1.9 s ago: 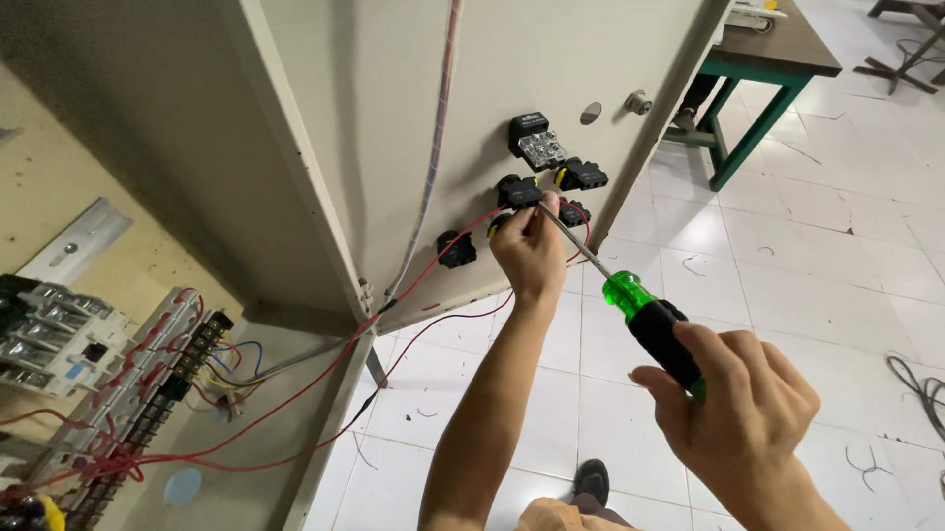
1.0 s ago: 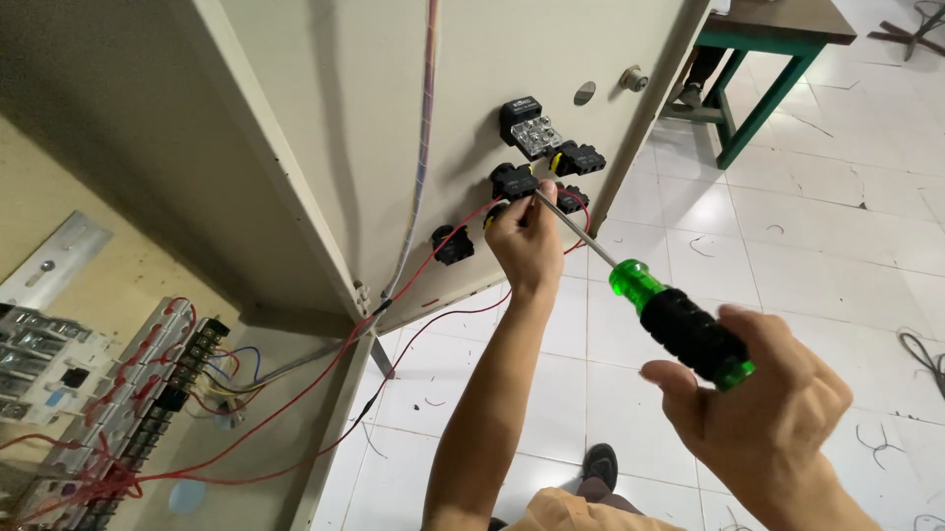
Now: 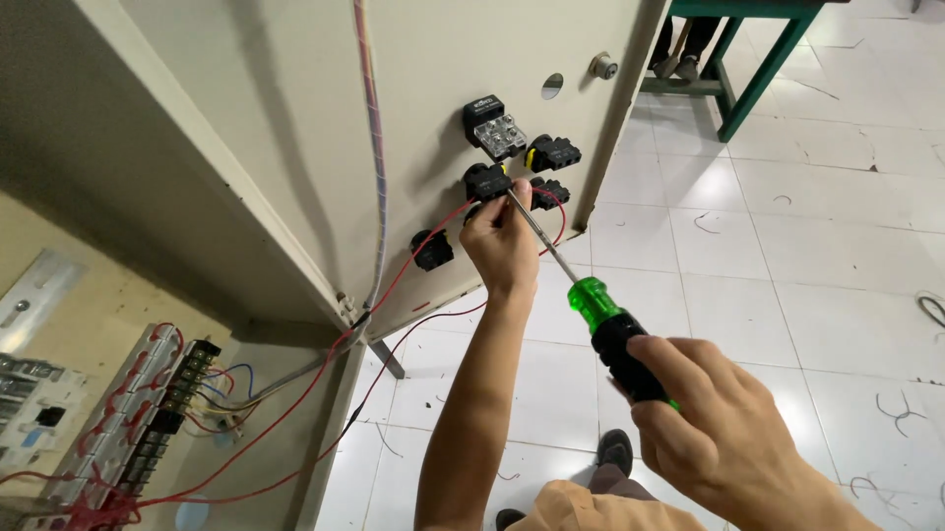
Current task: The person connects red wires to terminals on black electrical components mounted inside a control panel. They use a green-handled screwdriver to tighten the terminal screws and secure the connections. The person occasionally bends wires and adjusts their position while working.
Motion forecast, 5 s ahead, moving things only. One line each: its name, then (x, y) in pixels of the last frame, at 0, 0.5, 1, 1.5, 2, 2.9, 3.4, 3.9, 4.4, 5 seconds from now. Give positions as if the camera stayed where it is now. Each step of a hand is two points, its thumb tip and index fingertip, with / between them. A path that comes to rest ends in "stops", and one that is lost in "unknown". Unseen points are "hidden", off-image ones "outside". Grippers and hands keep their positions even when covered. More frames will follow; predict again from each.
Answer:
green-handled screwdriver: (594, 302) (601, 297) (599, 298) (606, 289) (603, 293) (611, 291) (615, 285) (603, 305) (616, 297) (621, 303)
left hand: (522, 183)/(527, 183) (523, 183)/(530, 185) (522, 184)/(531, 189) (521, 181)/(526, 221) (511, 220)/(496, 238) (497, 180)/(517, 196) (501, 182)/(505, 215) (500, 187)/(501, 218) (498, 185)/(507, 218) (497, 189)/(521, 206)
right hand: (643, 382)/(658, 405) (649, 380)/(667, 391) (628, 380)/(655, 373) (635, 373)/(700, 338) (626, 377)/(676, 344) (672, 357)/(643, 345) (649, 343)/(702, 323) (616, 377)/(666, 358) (655, 325)/(643, 309) (657, 305)/(633, 304)

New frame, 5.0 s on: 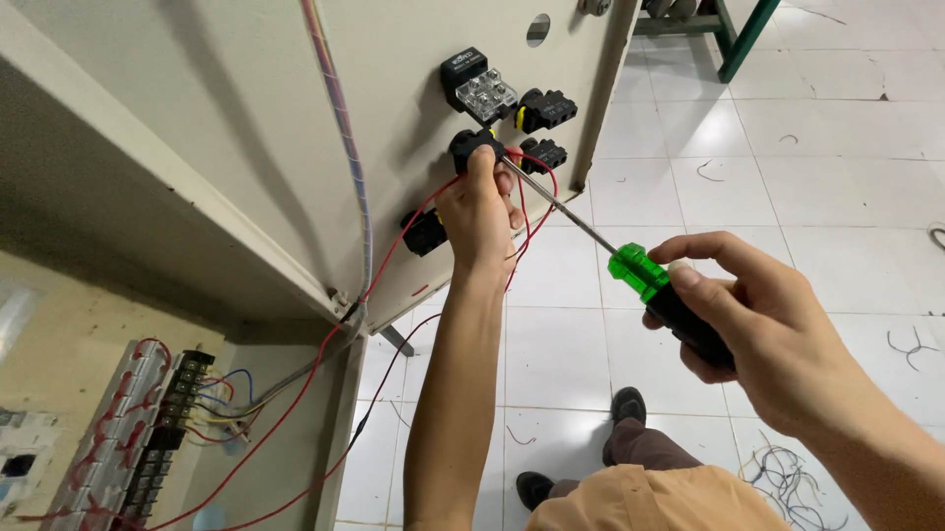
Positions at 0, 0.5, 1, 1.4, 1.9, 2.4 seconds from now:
green-handled screwdriver: (636, 270) (637, 266) (637, 272) (630, 275) (645, 258) (685, 343)
left hand: (487, 153)/(516, 170) (486, 153)/(503, 185) (487, 156)/(504, 190) (483, 157)/(514, 164) (482, 155)/(502, 187) (523, 170)/(528, 174)
right hand: (679, 269)/(650, 270) (650, 313)/(652, 263) (677, 270)/(653, 266) (644, 326)/(636, 276) (677, 249)/(657, 253) (696, 388)/(722, 326)

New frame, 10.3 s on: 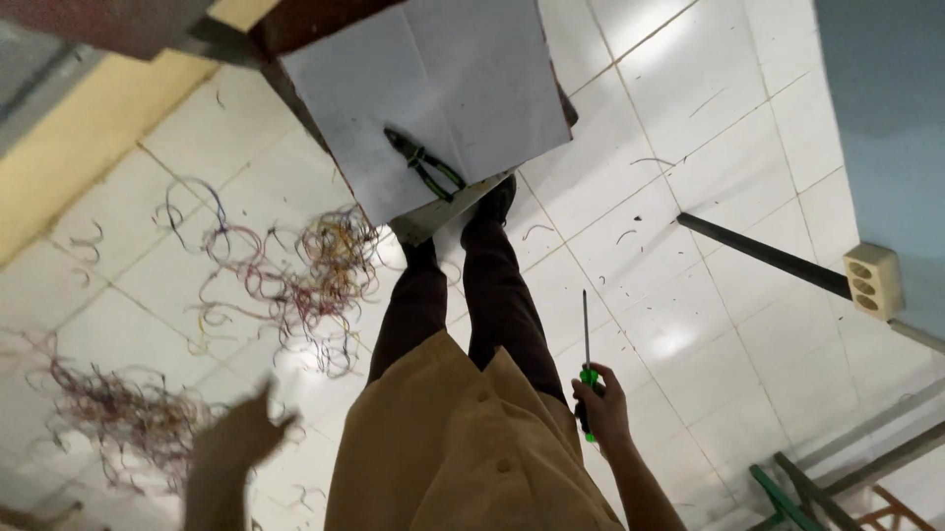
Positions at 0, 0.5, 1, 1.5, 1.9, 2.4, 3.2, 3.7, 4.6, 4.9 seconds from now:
green-handled screwdriver: (589, 378) (596, 524) outside outside outside outside outside outside outside outside
left hand: (298, 408)/(268, 372) (628, 365)/(618, 307) outside outside outside outside outside outside outside outside
right hand: (574, 382)/(582, 366) (586, 521)/(592, 511) outside outside outside outside outside outside outside outside

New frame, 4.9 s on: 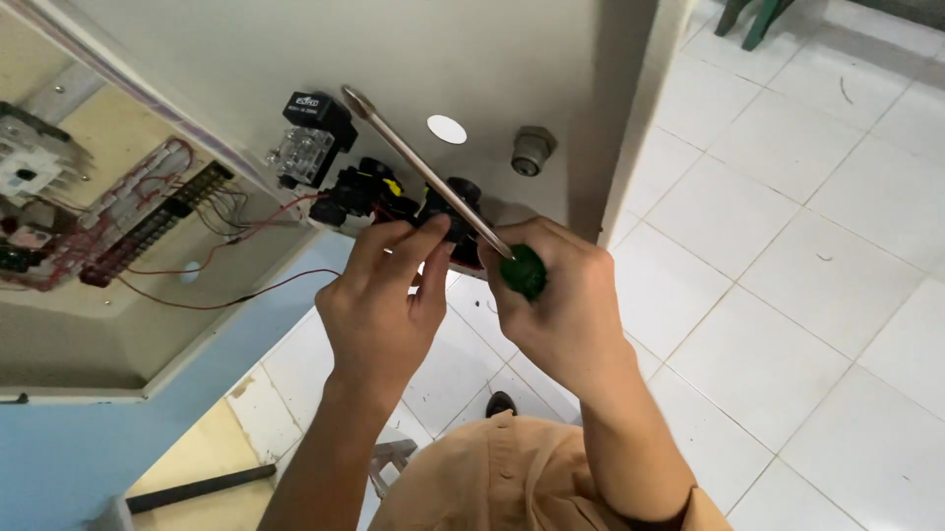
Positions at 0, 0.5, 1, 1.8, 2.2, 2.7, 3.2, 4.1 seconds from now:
green-handled screwdriver: (518, 267) (503, 283) (509, 302) (508, 296) (544, 297) (553, 295) (539, 328) (516, 309)
short red wire: (461, 268) (465, 282) (470, 295) (464, 293) (448, 298) (452, 296) hidden hidden
left hand: (444, 241)/(441, 224) (433, 253)/(441, 248) (436, 259)/(435, 253) (428, 260)/(425, 252) (425, 257)/(422, 245) (421, 255)/(416, 244) (373, 287)/(382, 314) (391, 277)/(401, 284)
right hand: (491, 255)/(488, 254) (508, 276)/(490, 272) (513, 284)/(498, 276) (511, 282)/(500, 269) (536, 281)/(536, 297) (547, 273)/(559, 299) (522, 295)/(525, 266) (501, 294)/(527, 243)

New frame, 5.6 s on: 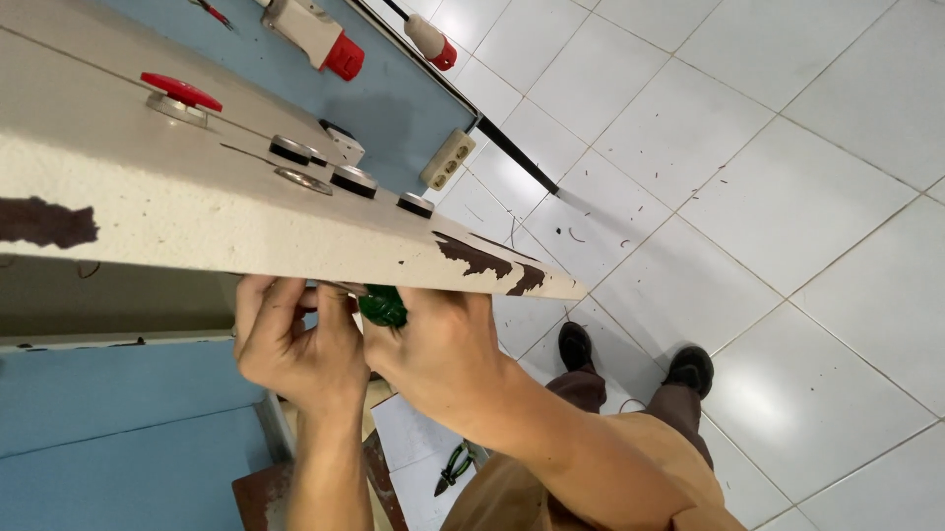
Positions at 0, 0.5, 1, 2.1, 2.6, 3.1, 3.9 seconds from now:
green-handled screwdriver: (380, 304) (369, 300) (396, 280) (387, 301) (377, 296) (389, 294) (412, 325)
short red wire: hidden hidden (313, 272) (341, 279) (335, 282) (332, 282) hidden
left hand: (313, 269)/(306, 261) (322, 263)/(310, 253) (319, 252)/(302, 236) (326, 258)/(305, 240) (325, 255)/(304, 236) (322, 251)/(305, 229) (325, 275)/(299, 261)
right hand: (386, 288)/(377, 271) (360, 278)/(363, 262) (325, 250)/(354, 251) (358, 258)/(352, 260) (353, 254)/(338, 277) (349, 263)/(341, 261) (382, 295)/(393, 266)

